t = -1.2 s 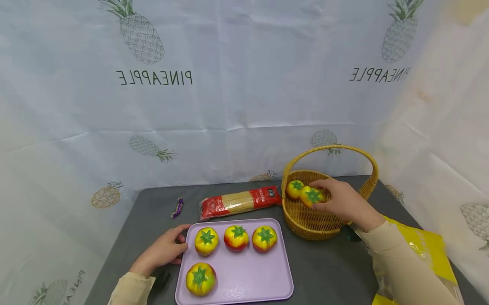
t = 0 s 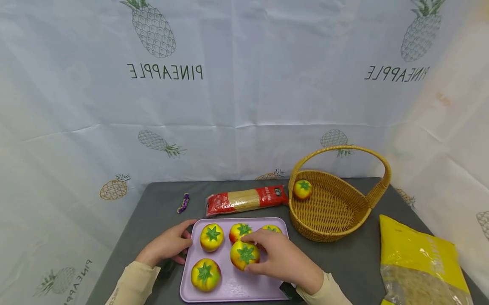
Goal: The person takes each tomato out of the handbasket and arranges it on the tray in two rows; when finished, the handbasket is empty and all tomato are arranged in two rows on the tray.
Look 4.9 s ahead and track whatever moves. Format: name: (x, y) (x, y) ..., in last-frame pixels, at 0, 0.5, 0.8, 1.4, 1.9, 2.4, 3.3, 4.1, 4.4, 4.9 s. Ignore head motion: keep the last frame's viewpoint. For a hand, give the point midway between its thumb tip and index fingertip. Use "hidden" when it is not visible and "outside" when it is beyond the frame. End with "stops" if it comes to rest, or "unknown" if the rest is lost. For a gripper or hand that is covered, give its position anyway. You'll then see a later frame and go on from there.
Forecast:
yellow-red tomato with green top: (244, 255) (241, 264) (240, 266) stops
right hand: (242, 260) (237, 271) (237, 273) (236, 274) (236, 273) (237, 272) (242, 266) (256, 247) (286, 215) (308, 187)

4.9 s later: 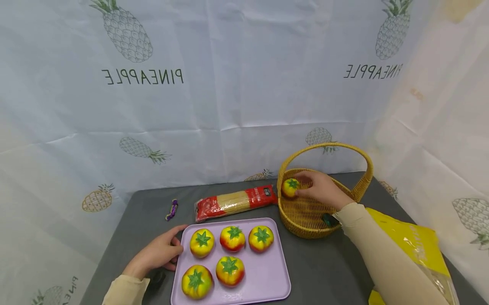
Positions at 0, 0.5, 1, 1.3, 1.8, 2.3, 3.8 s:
yellow-red tomato with green top: (290, 188) (291, 188) (291, 187) (293, 188) (299, 198) (286, 229) (265, 270)
right hand: (296, 186) (292, 186) (289, 188) (290, 188) (298, 198) (285, 231) (261, 276)

